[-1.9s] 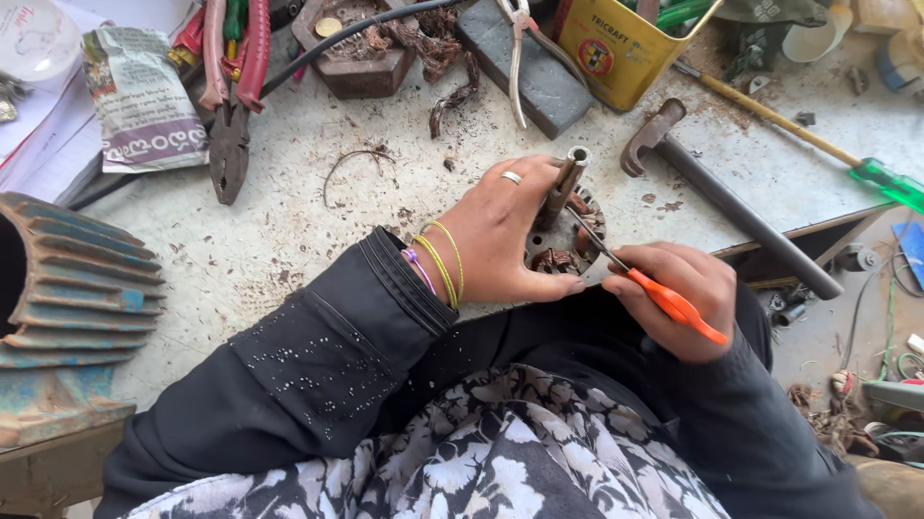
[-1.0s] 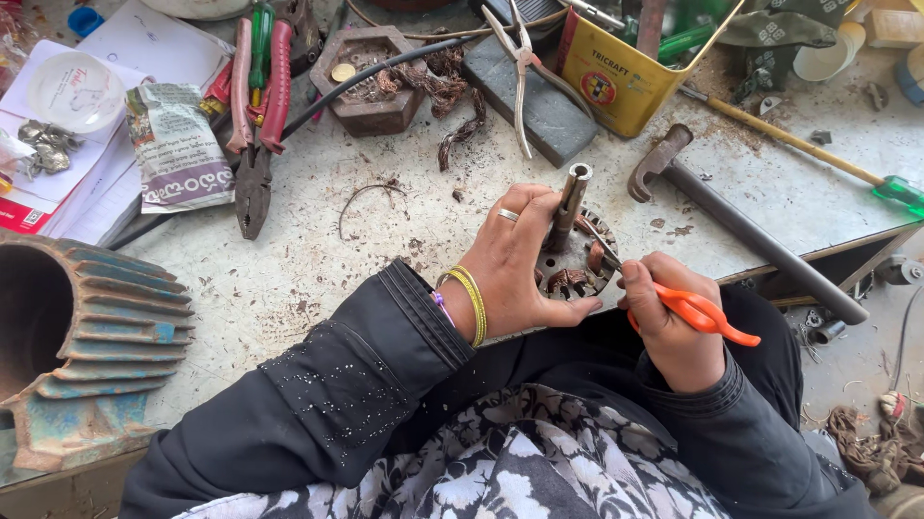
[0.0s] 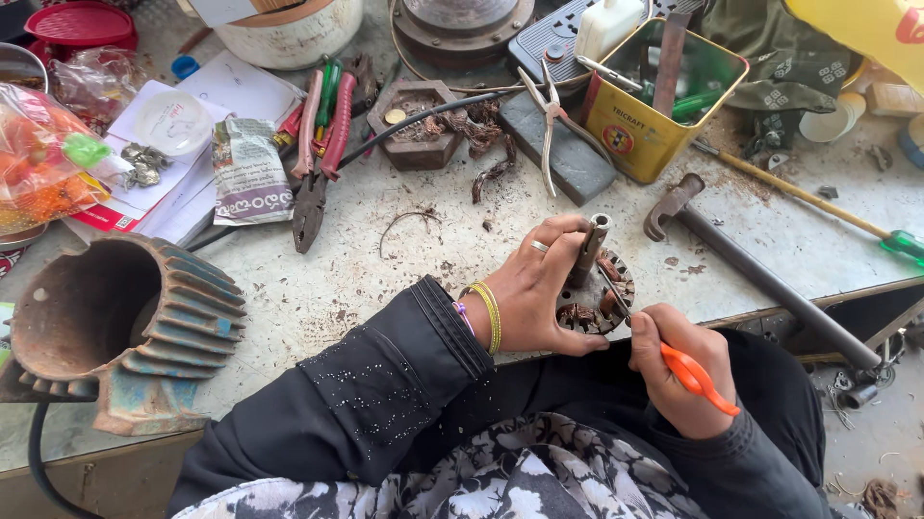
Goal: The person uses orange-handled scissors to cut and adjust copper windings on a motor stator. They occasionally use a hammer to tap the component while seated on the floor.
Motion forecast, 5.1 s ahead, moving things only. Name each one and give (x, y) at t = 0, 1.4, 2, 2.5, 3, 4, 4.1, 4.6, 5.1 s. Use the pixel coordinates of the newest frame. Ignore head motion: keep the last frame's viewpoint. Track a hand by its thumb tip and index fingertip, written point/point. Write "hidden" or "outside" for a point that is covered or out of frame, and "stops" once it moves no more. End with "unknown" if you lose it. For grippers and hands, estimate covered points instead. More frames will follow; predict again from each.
orange-handled scissors: (668, 355) (622, 317) (496, 273) (511, 299) (531, 290) (526, 285) (529, 285) (543, 285) (544, 287)
motor stator with shaft and copper windings: (588, 288) (573, 254) (562, 230) stops
claw hammer with dark handle: (748, 268) (748, 268) (748, 268) (743, 262) (729, 268) (734, 257) stops
left hand: (597, 346)/(589, 234) (575, 306)/(568, 198) (513, 248)/(509, 213) (535, 297)/(512, 257) (539, 309)/(510, 282) (501, 298)/(489, 283) (526, 309)/(500, 286) (527, 298)/(523, 282) (534, 301)/(536, 279)
right hand: (636, 321)/(632, 332) (596, 361)/(612, 292) (577, 373)/(575, 312) (765, 325)/(797, 289) (760, 319)/(772, 285) (761, 310)/(777, 273) stops

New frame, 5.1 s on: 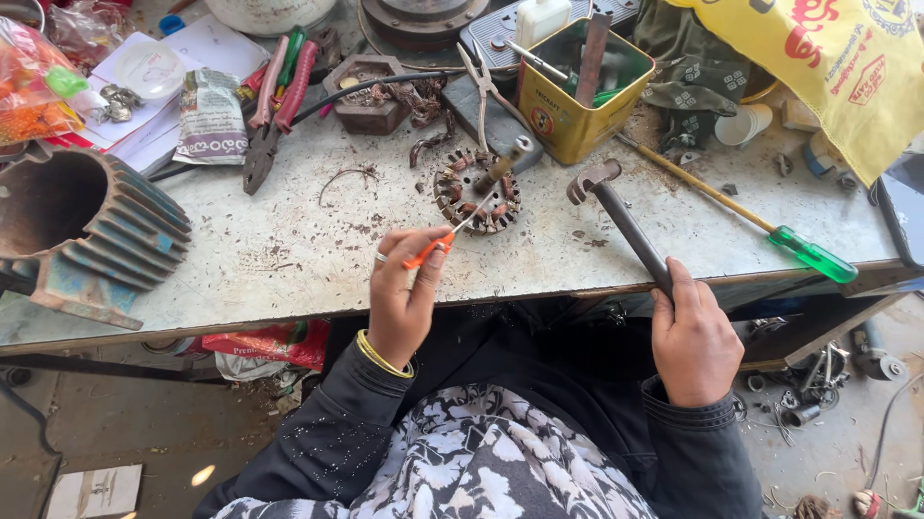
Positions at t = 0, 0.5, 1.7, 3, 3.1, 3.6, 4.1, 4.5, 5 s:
claw hammer with dark handle: (638, 241) (637, 256) (553, 259) (540, 255) (549, 258) (563, 249) (585, 247) (553, 250) (569, 252)
left hand: (437, 250)/(440, 231) (448, 256)/(435, 241) (443, 257)/(430, 256) (441, 258)/(428, 263) (439, 256)/(426, 262) (437, 257)/(422, 264) stops
right hand: (657, 289)/(672, 256) (633, 312)/(649, 281) (583, 332)/(588, 280) (577, 336)/(586, 285) (579, 335)/(584, 287) (589, 331)/(595, 284) (601, 334)/(611, 286) (585, 335)/(589, 286) (589, 328)/(596, 281)

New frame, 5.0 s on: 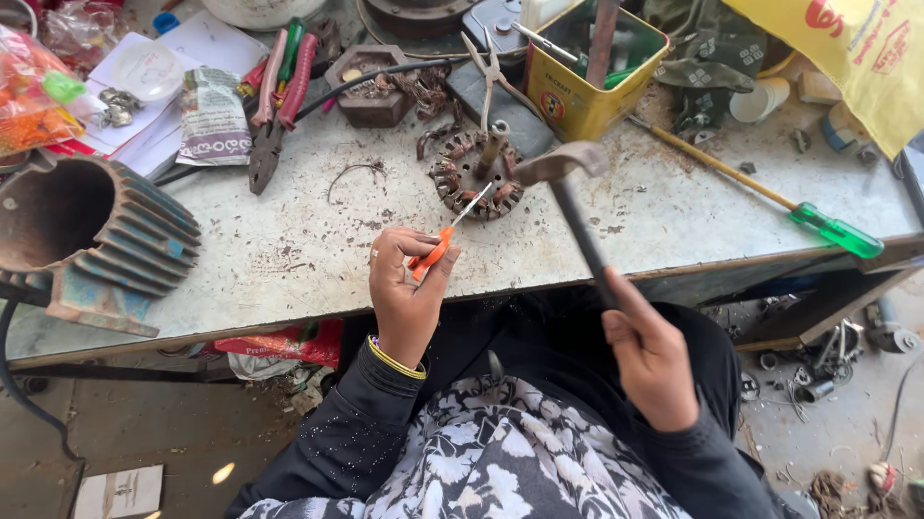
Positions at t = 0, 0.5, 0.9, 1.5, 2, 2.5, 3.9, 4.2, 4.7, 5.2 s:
orange-handled scissors: (446, 234) (466, 240) (453, 236) (458, 238) (438, 228) (471, 246) (516, 315) (514, 318) (530, 326) (534, 352)
motor stator with shaft and copper windings: (478, 173) (478, 173) (478, 173) (478, 173) (478, 173) (478, 173) (511, 225) (506, 229) (512, 240) (509, 237)
claw hammer with dark handle: (585, 241) (667, 238) (630, 245) (568, 241) (627, 237) (648, 227) (648, 238) stops
left hand: (454, 248)/(431, 254) (478, 267)/(455, 275) (449, 248)/(430, 256) (461, 257)/(442, 264) (429, 236)/(410, 243) (488, 276)/(459, 273) (542, 233)/(504, 170) (529, 221)/(503, 173) (533, 228)/(516, 188) (532, 226)/(509, 186)
right hand: (606, 317)/(612, 269) (672, 303)/(689, 262) (644, 315)/(656, 271) (585, 313)/(591, 267) (641, 300)/(655, 260) (665, 274)/(669, 242) (508, 339)/(497, 324) (503, 344)/(497, 329) (542, 355)/(520, 349) (530, 377)/(523, 370)

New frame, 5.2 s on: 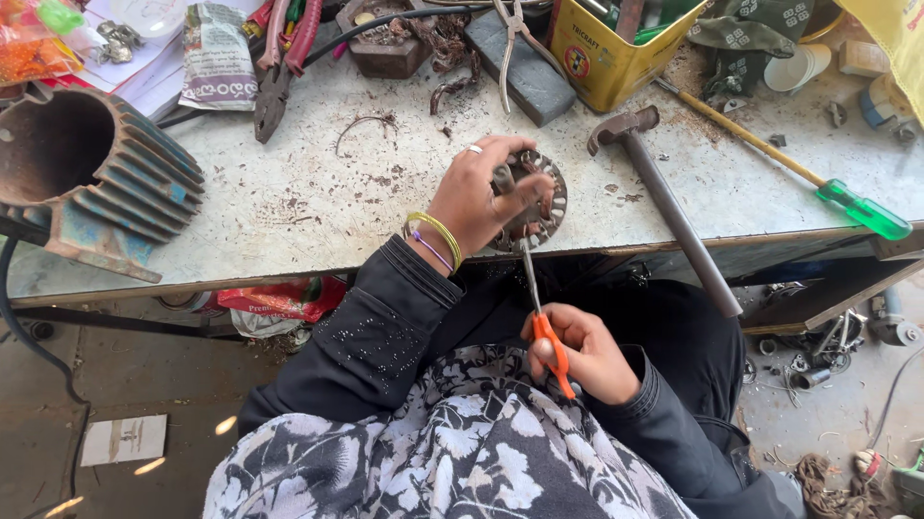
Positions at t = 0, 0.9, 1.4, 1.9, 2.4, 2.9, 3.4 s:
orange-handled scissors: (540, 319) (544, 300) (604, 290) (600, 275) (588, 278) (582, 269) (565, 269)
left hand: (549, 187)/(526, 145) (553, 201)/(526, 148) (558, 176)/(547, 161) (571, 174)/(568, 175) (567, 175)/(571, 170) (562, 160)/(571, 176) (558, 161)/(574, 165)
right hand: (535, 343)/(528, 336) (551, 322)/(529, 323) (594, 321)/(612, 278) (599, 316)/(611, 258) (645, 289)/(572, 310) (648, 274)/(563, 305) (630, 272)/(546, 304)

